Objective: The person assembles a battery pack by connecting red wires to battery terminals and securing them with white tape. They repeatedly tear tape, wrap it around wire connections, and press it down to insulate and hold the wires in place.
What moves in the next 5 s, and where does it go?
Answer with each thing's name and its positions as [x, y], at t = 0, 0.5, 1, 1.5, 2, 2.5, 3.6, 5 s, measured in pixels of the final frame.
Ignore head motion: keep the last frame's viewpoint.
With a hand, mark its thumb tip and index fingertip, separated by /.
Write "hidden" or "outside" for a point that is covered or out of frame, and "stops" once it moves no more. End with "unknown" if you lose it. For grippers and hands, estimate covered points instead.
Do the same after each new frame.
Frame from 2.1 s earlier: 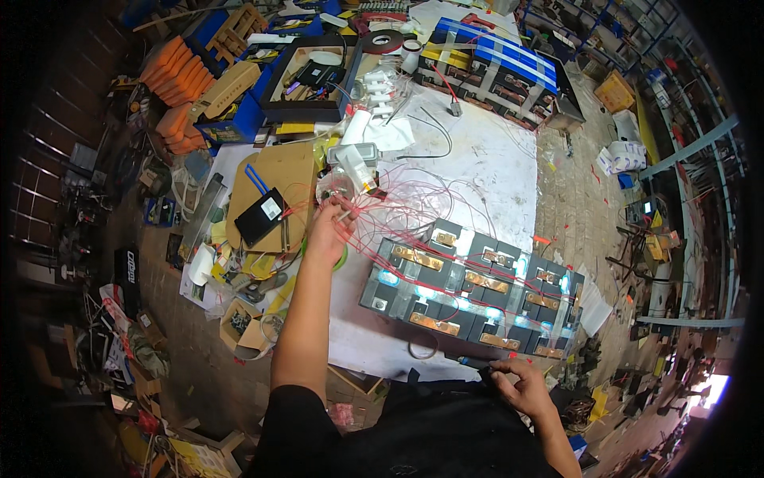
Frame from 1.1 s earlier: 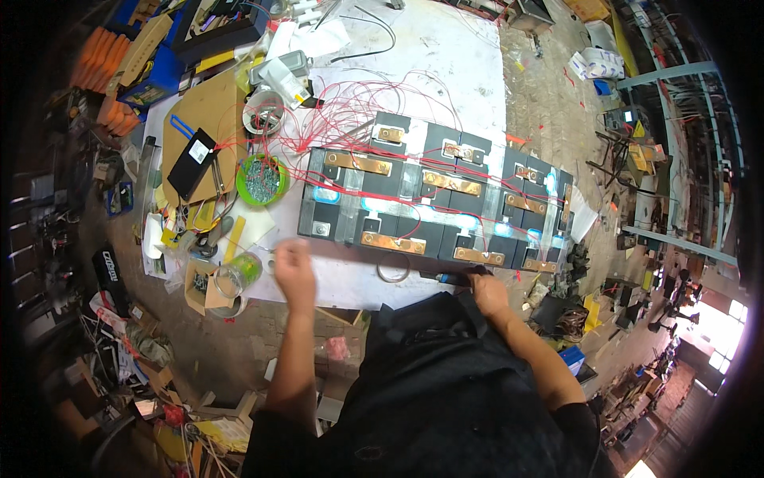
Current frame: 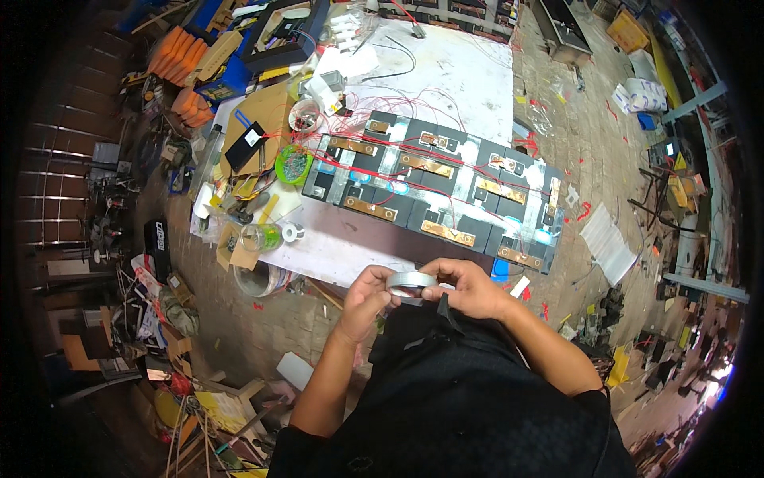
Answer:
roll of white tape: [412, 283] [401, 292] [416, 268] [418, 265] [401, 265] [402, 249] [389, 261] [378, 266]
left hand: [390, 295]/[393, 276] [391, 277]/[382, 263] [389, 286]/[382, 270] [406, 297]/[402, 292] [404, 305]/[394, 304] [376, 294]/[367, 293] [362, 290]/[365, 284] [358, 290]/[359, 289]
right hand: [424, 296]/[416, 281] [417, 317]/[404, 294] [419, 303]/[417, 288] [418, 293]/[415, 277] [405, 275]/[397, 268] [395, 276]/[392, 259] [421, 276]/[418, 266] [415, 304]/[419, 284]

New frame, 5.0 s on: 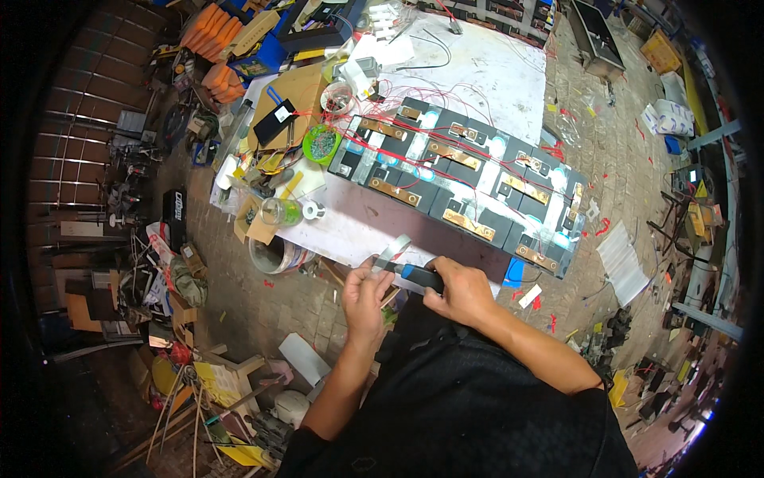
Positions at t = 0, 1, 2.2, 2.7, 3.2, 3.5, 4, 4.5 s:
roll of white tape: [395, 251] [405, 254] [404, 236] stops
blue and black utility knife: [415, 275] [449, 267] [458, 262] stops
bundle of thin red wires: [350, 117] [350, 117] [350, 117] [346, 127] [342, 129] stops
cut strip of white tape: hidden hidden [385, 127] [360, 133] [362, 140] [362, 136] [364, 133] [358, 139]
left hand: [372, 272]/[373, 272] [397, 255]/[399, 250] [338, 153]/[343, 160] [358, 133]/[361, 141] stops
right hand: [428, 293]/[434, 273] [456, 289]/[452, 265] [393, 145]/[394, 142] [369, 130]/[370, 134] [357, 139]/[374, 139] [359, 139]/[374, 138] [354, 135]/[371, 130] [354, 143]/[364, 139]

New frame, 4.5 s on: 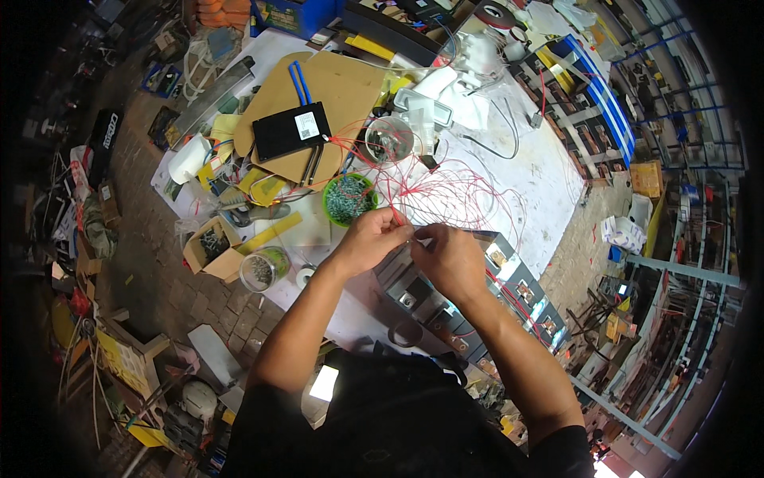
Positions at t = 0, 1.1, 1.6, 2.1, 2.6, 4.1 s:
cut strip of white tape: [415, 235] [426, 223] [422, 222] [419, 229] stops
right hand: [415, 247]/[422, 239] [434, 232]/[439, 218] [437, 227]/[437, 219] [431, 232]/[435, 228] [430, 230]/[436, 231] [421, 241]/[423, 246]

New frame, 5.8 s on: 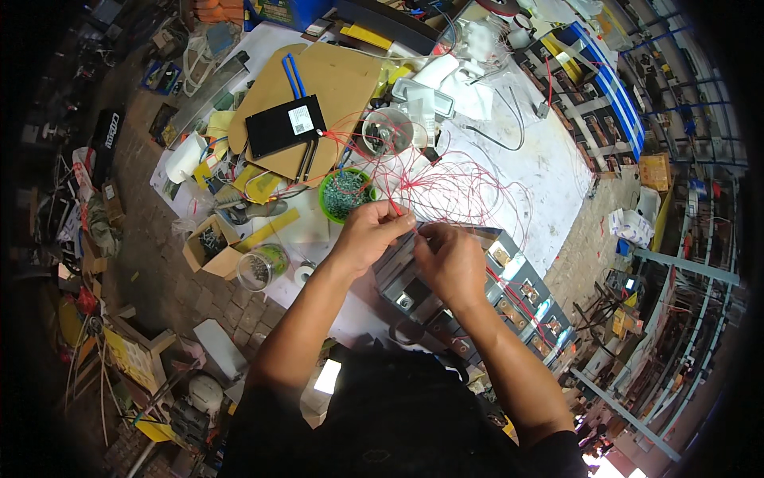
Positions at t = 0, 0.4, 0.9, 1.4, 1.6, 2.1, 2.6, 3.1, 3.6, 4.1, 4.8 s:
roll of white tape: [407, 331] [407, 331] [407, 331] [407, 331] [407, 331] [407, 331] [407, 331] [410, 334] [459, 406] [486, 424] [477, 430]
bundle of thin red wires: [398, 210] [395, 210] [396, 212] [397, 212] [401, 213] [406, 214] [434, 216] stops
left hand: [411, 217]/[411, 221] [410, 218]/[412, 222] [410, 217]/[410, 224] [408, 217]/[410, 221] [411, 226]/[412, 219] [409, 227]/[407, 215] [377, 305]/[372, 305] [396, 343]/[394, 337] [426, 404]/[433, 397] [464, 414]/[482, 407] [460, 423]/[467, 419]
right hand: [419, 241]/[424, 237] [418, 239]/[417, 246] [415, 252]/[424, 243] [419, 238]/[424, 236] [422, 234]/[426, 234] [475, 334]/[469, 328] [475, 401]/[472, 393] [465, 402]/[463, 393] [460, 408]/[462, 384] [470, 422]/[475, 404] [459, 428]/[461, 406]

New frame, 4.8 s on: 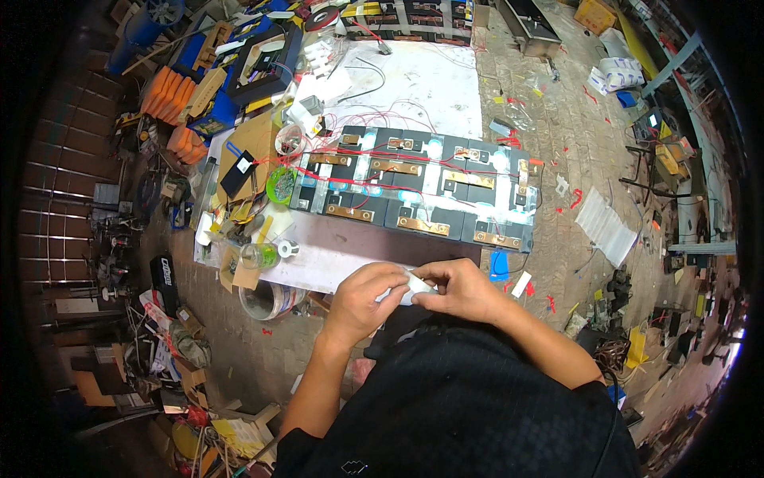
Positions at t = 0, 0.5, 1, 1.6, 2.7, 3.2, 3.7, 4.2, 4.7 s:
roll of white tape: [415, 284] [414, 272] [416, 267] [420, 262] [424, 255] [426, 257] [425, 263] [418, 270] [415, 256]
left hand: [405, 290]/[404, 279] [407, 283]/[404, 270] [408, 285]/[405, 270] [409, 286]/[404, 278] [411, 281]/[402, 270] [414, 284]/[408, 276] [403, 283]/[400, 277] [400, 288]/[397, 288] [408, 303]/[404, 298]
right hand: [417, 301]/[414, 279] [413, 298]/[416, 270] [416, 294]/[420, 264] [417, 294]/[422, 273] [418, 287]/[423, 268] [421, 290]/[423, 270] [419, 293]/[419, 274] [420, 300]/[420, 288] [417, 284]/[418, 275]

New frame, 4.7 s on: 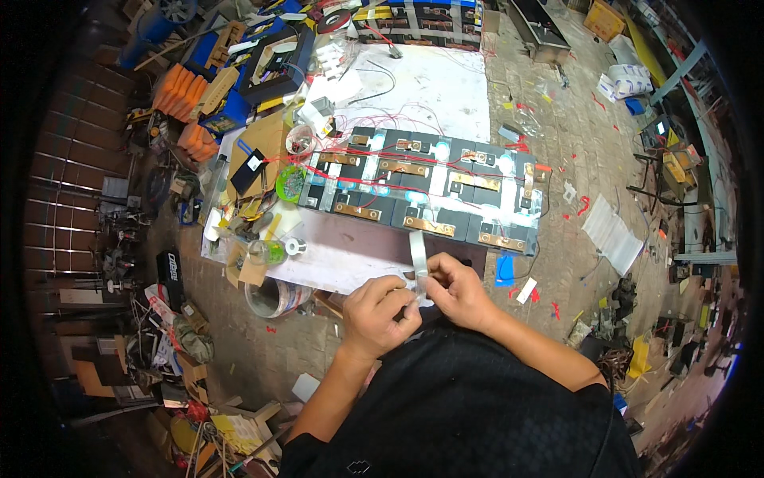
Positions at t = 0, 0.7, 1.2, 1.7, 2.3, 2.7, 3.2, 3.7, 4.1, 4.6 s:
roll of white tape: [419, 255] [431, 236] [431, 238] [426, 241] [420, 246] [425, 243] [408, 271] [414, 288] [412, 286] [408, 287]
left hand: [411, 301]/[407, 296] [406, 283]/[413, 285] [402, 275]/[406, 282] [394, 279]/[402, 289] [390, 277]/[396, 287] [398, 284]/[403, 285] [398, 299]/[400, 299] [396, 308]/[398, 308] [377, 304]/[385, 307] [375, 304]/[379, 307]
right hand: [421, 283]/[422, 275] [424, 271]/[430, 258] [426, 268]/[429, 257] [422, 274]/[425, 264] [421, 276]/[420, 266] [420, 276]/[424, 264] [433, 283]/[431, 260] [426, 294]/[420, 274] [422, 290]/[424, 271] [419, 295]/[420, 275]

